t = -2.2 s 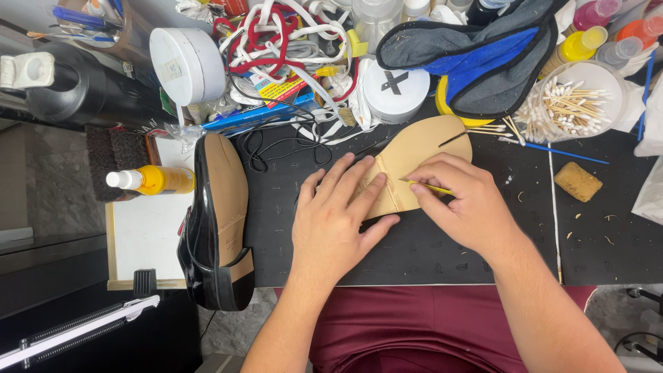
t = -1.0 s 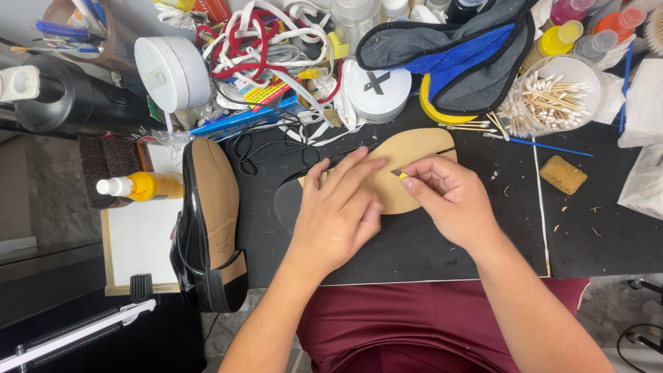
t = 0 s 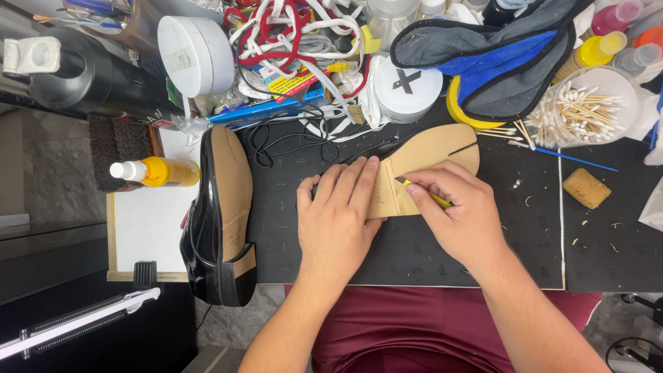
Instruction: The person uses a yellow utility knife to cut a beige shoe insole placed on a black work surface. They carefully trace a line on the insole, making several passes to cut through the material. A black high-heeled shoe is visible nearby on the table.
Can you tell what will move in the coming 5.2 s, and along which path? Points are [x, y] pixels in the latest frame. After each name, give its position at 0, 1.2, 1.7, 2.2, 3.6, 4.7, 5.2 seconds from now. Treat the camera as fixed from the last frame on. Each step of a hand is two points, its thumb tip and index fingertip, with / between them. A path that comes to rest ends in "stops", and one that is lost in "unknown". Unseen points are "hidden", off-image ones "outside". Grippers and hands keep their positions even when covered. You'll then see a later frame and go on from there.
yellow utility knife: [428, 195] [425, 203] [433, 201] [434, 188] [466, 197] [498, 202] [421, 176]
black patent shoe with beige sole: [390, 181] [392, 177] [393, 177] [395, 174] [386, 193] [403, 203] [395, 179]
left hand: [378, 220]/[372, 157] [379, 218]/[375, 156] [380, 218]/[375, 153] [394, 236]/[392, 210] [357, 228]/[379, 154] [375, 231]/[387, 165] [371, 206]/[377, 158]
right hand: [411, 189]/[409, 175] [410, 208]/[406, 199] [419, 200]/[412, 182] [427, 186]/[421, 176] [467, 198]/[469, 201] [499, 192]/[503, 193] [420, 179]/[421, 160]

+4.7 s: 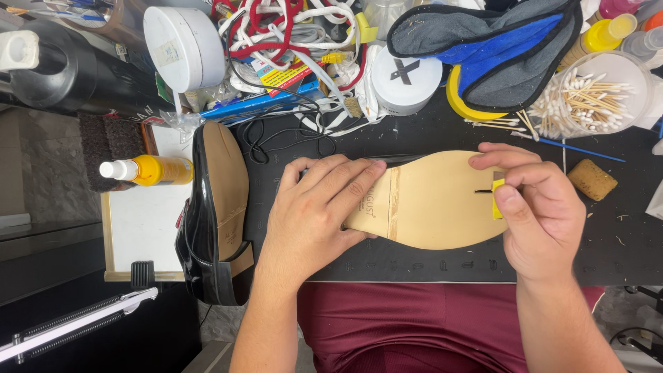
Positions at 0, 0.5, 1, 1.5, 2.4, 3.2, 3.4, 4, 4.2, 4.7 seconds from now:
yellow utility knife: [498, 199] [418, 172] [396, 170] [398, 170] [394, 171] [394, 172] [393, 171] [390, 171] [389, 170] [452, 167]
black patent shoe with beige sole: [399, 201] [390, 176] [385, 176] [386, 176] [385, 176] [384, 176] [385, 177] [383, 176] [381, 176] [396, 178]
black patent shoe with beige sole: [217, 213] [217, 213] [217, 213] [217, 213] [217, 213] [217, 213] [217, 213] [217, 213] [217, 213] [229, 194]
left hand: [371, 230]/[381, 162] [367, 204]/[372, 154] [371, 215]/[366, 158] [373, 216]/[366, 158] [373, 217]/[367, 158] [374, 218]/[368, 158] [373, 215]/[368, 157] [373, 216]/[366, 157] [372, 218]/[364, 158] [247, 225]/[196, 191]
right hand: [499, 189]/[503, 189] [417, 176]/[418, 156] [396, 173]/[391, 156] [396, 173]/[392, 157] [390, 177]/[390, 171] [392, 176]/[393, 156] [390, 176]/[392, 156] [386, 175]/[388, 156] [388, 176]/[388, 157] [433, 159]/[437, 159]

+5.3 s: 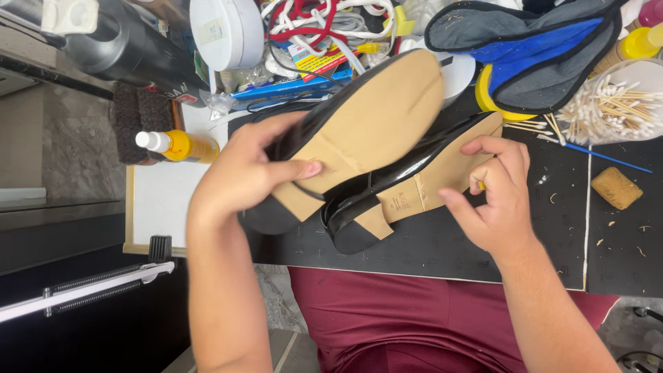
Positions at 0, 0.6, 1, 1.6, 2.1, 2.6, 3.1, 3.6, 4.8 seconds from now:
yellow utility knife: [482, 184] [498, 178] [503, 181] [506, 174] [517, 165] [525, 149] [528, 145] [529, 143] [425, 180]
black patent shoe with beige sole: [412, 186] [417, 188] [415, 194] [417, 192] [420, 192] [421, 176] [425, 176] [431, 180] [411, 171]
black patent shoe with beige sole: [340, 140] [389, 121] [408, 123] [408, 114] [315, 154] [286, 177] [254, 183] [243, 197] [243, 197]
left hand: [319, 169]/[314, 118] [366, 141]/[370, 108] [360, 153]/[371, 102] [356, 150]/[367, 97] [295, 179]/[287, 137] [275, 211]/[256, 153] [257, 211]/[230, 155] [416, 225]/[405, 152] [409, 218]/[386, 157]
right hand: [442, 190]/[476, 190] [436, 187]/[492, 181] [435, 191]/[497, 180] [435, 186]/[499, 174] [461, 172]/[509, 167] [465, 160]/[500, 155] [469, 156]/[500, 141] [466, 161]/[510, 135] [414, 176]/[415, 160]

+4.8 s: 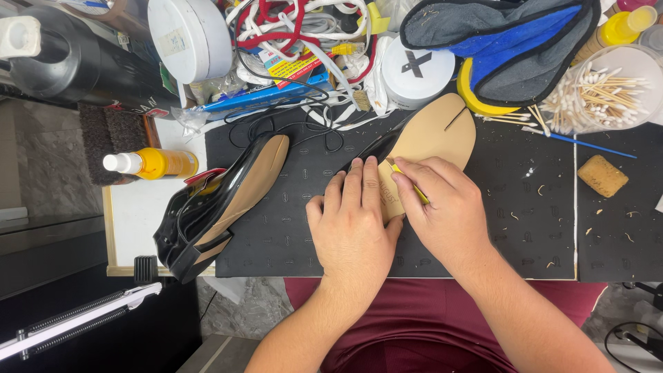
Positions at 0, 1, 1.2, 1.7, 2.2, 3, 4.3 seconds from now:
yellow utility knife: [408, 181] [409, 180] [401, 169] [400, 163] [400, 164] [403, 170] [413, 192]
left hand: [394, 220]/[367, 159] [390, 217]/[371, 154] [391, 213]/[374, 151] stops
right hand: [397, 177]/[397, 161] [400, 175]/[400, 160] [399, 173]/[403, 166] [398, 171]/[406, 173] [399, 174]/[409, 178] [403, 182]/[410, 184] [413, 202]/[424, 208]

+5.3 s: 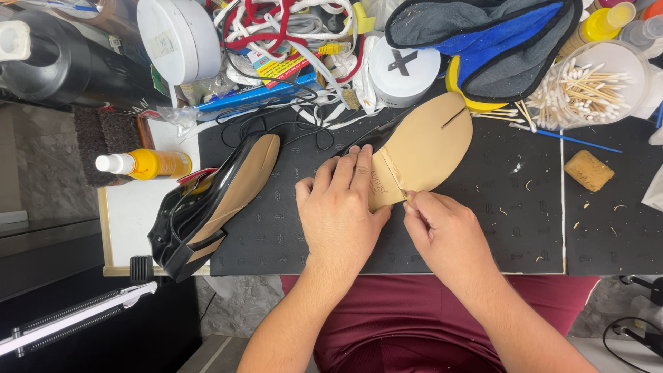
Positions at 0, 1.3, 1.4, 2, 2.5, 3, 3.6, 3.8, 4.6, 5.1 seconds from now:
yellow utility knife: [408, 201] [425, 196] [410, 171] [391, 157] [389, 157] [386, 155] [391, 167] [395, 174] [404, 193] [410, 204]
right hand: [407, 209]/[417, 211] [424, 204]/[431, 202] [409, 180]/[417, 178] [389, 164]/[400, 165] [387, 163]/[399, 164] [385, 168]/[396, 172] [392, 180]/[402, 185] [396, 186]/[407, 191] [405, 207]/[415, 209] [409, 215]/[419, 218]

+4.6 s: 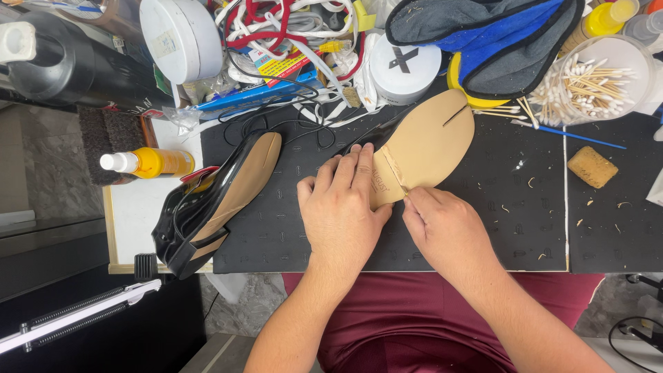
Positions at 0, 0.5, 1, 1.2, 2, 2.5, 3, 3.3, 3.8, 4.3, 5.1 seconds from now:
yellow utility knife: [406, 193] [412, 204] [429, 225] [447, 222] [410, 165] [406, 166] [398, 164] [399, 164] [397, 166] [392, 167] [390, 164]
left hand: [384, 207]/[365, 145] [385, 205]/[367, 146] [384, 209]/[367, 141] [385, 211]/[383, 141] [391, 222]/[375, 154] stops
right hand: [407, 207]/[417, 209] [411, 215]/[421, 218] [427, 234]/[430, 233] [445, 230]/[443, 224] [411, 172]/[407, 152] [406, 172]/[402, 153] [399, 175]/[400, 168] [399, 176]/[403, 173] [397, 179]/[400, 175] [392, 178]/[391, 165] [391, 175]/[391, 166]

